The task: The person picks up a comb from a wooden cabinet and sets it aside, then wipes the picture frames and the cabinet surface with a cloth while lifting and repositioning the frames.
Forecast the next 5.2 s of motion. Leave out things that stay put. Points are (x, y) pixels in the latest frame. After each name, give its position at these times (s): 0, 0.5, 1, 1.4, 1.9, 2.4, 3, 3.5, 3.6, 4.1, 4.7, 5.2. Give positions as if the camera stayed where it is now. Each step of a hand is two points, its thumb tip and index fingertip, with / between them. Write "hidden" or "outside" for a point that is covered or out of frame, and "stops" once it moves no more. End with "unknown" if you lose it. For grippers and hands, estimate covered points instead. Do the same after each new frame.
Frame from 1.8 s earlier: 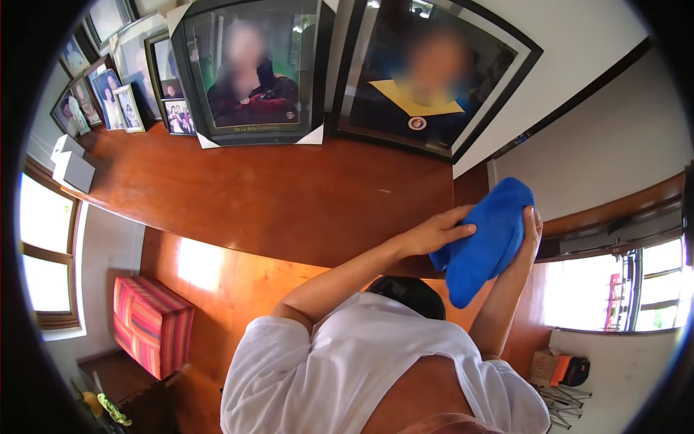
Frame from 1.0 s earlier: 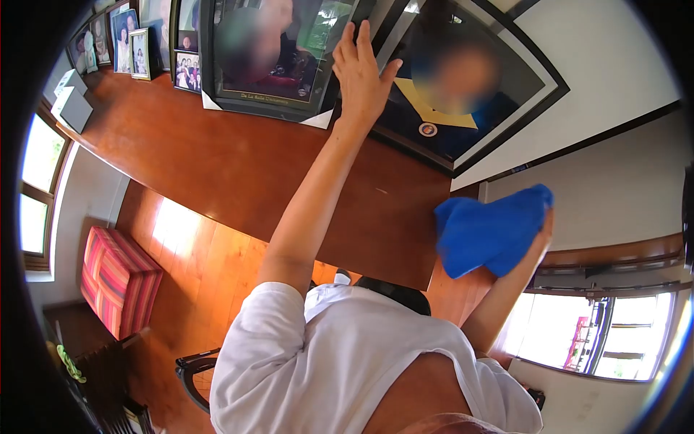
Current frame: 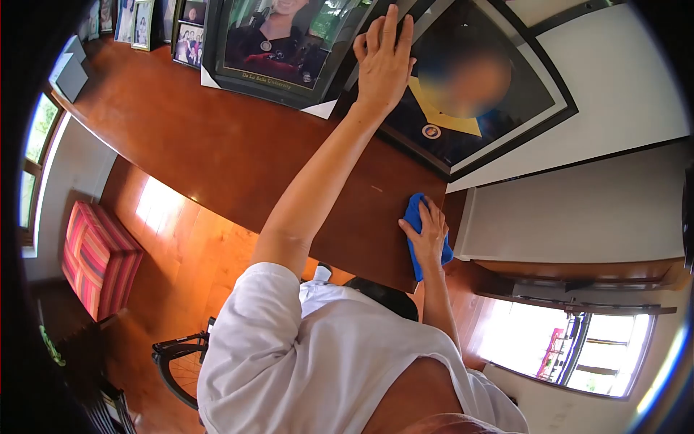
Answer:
blue cleaning cloth: (423, 232) (425, 234) (452, 231) (550, 117) (514, 114) (531, 133) (540, 150) (511, 153) (501, 161) (510, 184) (498, 174) (464, 169)
left hand: (410, 58)/(406, 13) (418, 48)/(409, 10) (425, 55)/(386, 20) (427, 55)/(387, 28) (426, 56)/(388, 36) (422, 52)/(389, 35) (427, 52)/(398, 33) (428, 53)/(394, 32) (423, 52)/(389, 29) (426, 53)/(393, 32) stops
right hand: (402, 223)/(420, 202) (403, 224)/(419, 203) (460, 201)/(471, 187) (563, 72)/(571, 48) (539, 44)/(533, 22) (569, 85)/(563, 73) (581, 112)/(578, 96) (548, 128)/(560, 124) (533, 139)/(547, 135) (539, 161)/(554, 154) (520, 144)/(525, 128) (439, 140)/(432, 119)

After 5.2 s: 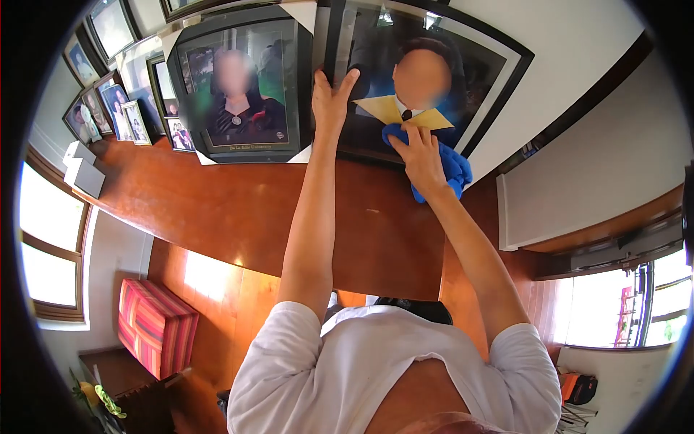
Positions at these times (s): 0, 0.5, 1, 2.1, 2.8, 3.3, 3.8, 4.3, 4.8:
blue cleaning cloth: (442, 165) (421, 148) (391, 127) (391, 164) (465, 215) (477, 211) (485, 120) (467, 131) (433, 181)
left hand: (356, 72)/(329, 71) (328, 69)/(330, 71) (328, 67)/(332, 69) (342, 68)/(335, 67) stops
right hand: (408, 146)/(393, 130) (382, 129)/(369, 118) (362, 96)/(350, 84) (343, 159)/(340, 150) (457, 200)/(449, 180) (487, 190)/(485, 168) (444, 95)/(434, 78) (485, 85)/(483, 62) (394, 171)/(382, 160)

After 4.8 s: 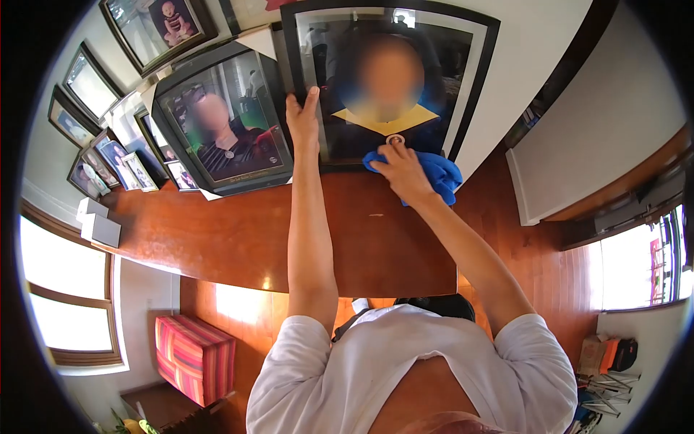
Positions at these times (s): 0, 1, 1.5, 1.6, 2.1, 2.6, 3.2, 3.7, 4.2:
blue cleaning cloth: (428, 174) (449, 112) (416, 105) (404, 106) (352, 105) (391, 163) (407, 180) (429, 189) (472, 202)
black-framed graduation portrait with yellow hood: (388, 87) (389, 84) (376, 87) (371, 87) (367, 93) (382, 89) (392, 87) stops
left hand: (314, 87)/(307, 86) (315, 87)/(304, 84) (291, 87)/(308, 93) (288, 89)/(306, 94) (287, 89)/(307, 90) (284, 87)/(304, 86) (319, 88)/(305, 84) stops
right hand: (388, 172)/(374, 163) (458, 61)/(463, 38) (409, 44)/(408, 17) (394, 43)/(389, 16) (316, 59)/(296, 42) (333, 152)/(321, 140) (335, 178)/(331, 169) (364, 177)/(362, 171) (448, 179)/(444, 172)

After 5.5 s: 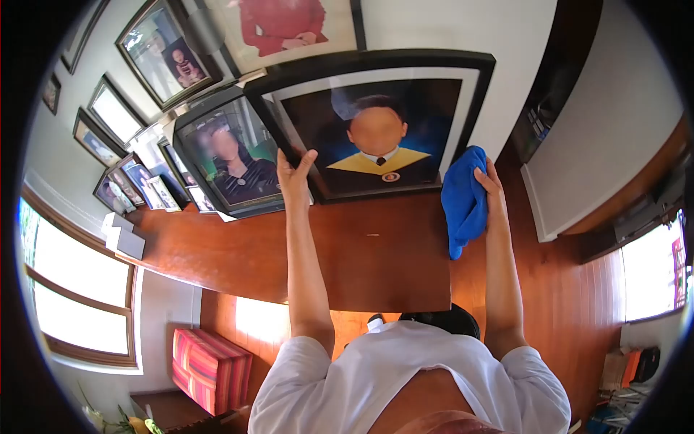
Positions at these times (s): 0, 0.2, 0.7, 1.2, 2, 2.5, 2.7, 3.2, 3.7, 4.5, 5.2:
blue cleaning cloth: (463, 201) (460, 195) (440, 208) (430, 147) (415, 218) (417, 154) (395, 156) (218, 212) (207, 220) (253, 227) (220, 242)
black-framed graduation portrait with yellow hood: (376, 132) (377, 132) (335, 155) (308, 166) (301, 162) (310, 164) (310, 169) (292, 178) (294, 169) (272, 180) (278, 173)
left hand: (313, 150)/(300, 144) (314, 156)/(298, 151) (274, 185)/(258, 182) (251, 201)/(240, 195) (251, 195)/(242, 189) (253, 196)/(242, 196) (255, 201)/(243, 199) (249, 199)/(241, 198) (251, 202)/(241, 193) (241, 204)/(227, 189) (250, 201)/(237, 181)
right hand: (477, 168)/(476, 155) (471, 166)/(470, 149) (441, 183)/(442, 162) (442, 95)/(437, 72) (416, 204)/(420, 188) (405, 75)/(403, 38) (383, 81)/(371, 55) (199, 144)/(182, 121) (176, 183)/(166, 166) (232, 223)/(231, 214) (208, 217)/(197, 191)

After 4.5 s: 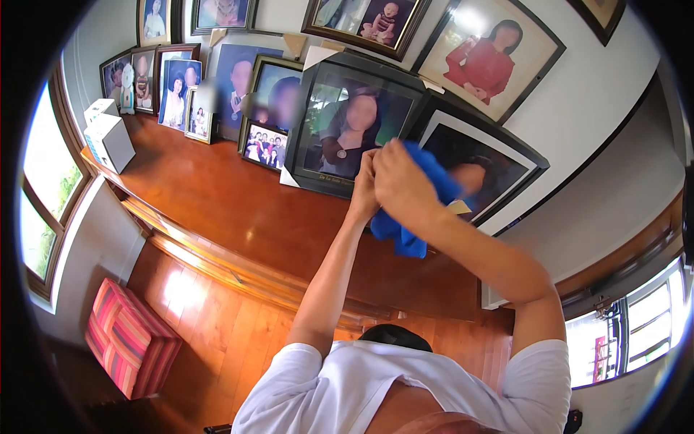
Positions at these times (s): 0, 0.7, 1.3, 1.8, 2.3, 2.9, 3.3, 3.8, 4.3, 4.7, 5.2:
blue cleaning cloth: (418, 201) (403, 199) (393, 230) (395, 241) (466, 283) (493, 255) (461, 242) (426, 210) (463, 225) (458, 279) (450, 282)
black-framed graduation portrait with yellow hood: (464, 176) (462, 172) (452, 182) (456, 185) (458, 189) (394, 168) (341, 171) (334, 170) (351, 170) (355, 167) (369, 169)
left hand: (395, 175)/(387, 154) (397, 177)/(391, 153) (438, 124)/(436, 113) (437, 123)/(438, 110) (411, 155)/(405, 148) (342, 144)/(333, 143) (285, 152)/(262, 145) (273, 151)/(254, 146) (296, 147)/(263, 140) (297, 148)/(270, 138) (313, 144)/(298, 142)
right hand: (386, 187)/(386, 178) (417, 170)/(408, 140) (392, 204)/(384, 187) (348, 242)/(347, 238) (486, 264)/(494, 245) (500, 252)/(510, 239) (456, 248)/(458, 231) (419, 214)/(420, 199) (459, 224)/(456, 208) (465, 276)/(453, 265) (440, 286)/(440, 270)

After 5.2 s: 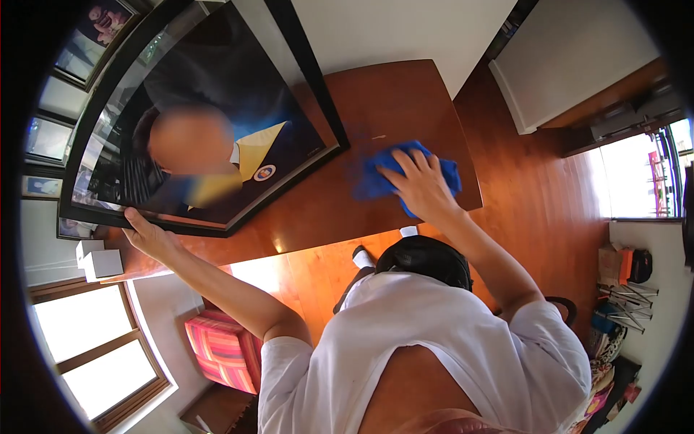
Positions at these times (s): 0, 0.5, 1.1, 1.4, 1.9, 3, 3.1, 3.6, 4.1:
blue cleaning cloth: (410, 174) (315, 226) (428, 183) (429, 79) (441, 101) (448, 60) stops
black-framed graduation portrait with yellow hood: (206, 130) (209, 129) (211, 125) (210, 121) (267, 67) outside stops
left hand: (124, 207)/(127, 202) (127, 204)/(131, 199) (127, 206)/(129, 199) (129, 207)/(132, 202) (170, 130)/(169, 131) outside/(254, 6) outside/(248, 8) (258, 27)/(249, 35) (254, 27)/(245, 38)
right hand: (398, 184)/(383, 165) (309, 246)/(290, 238) (421, 194)/(410, 172) (420, 77)/(418, 62) (440, 101)/(444, 84) (441, 50)/(446, 40) stops

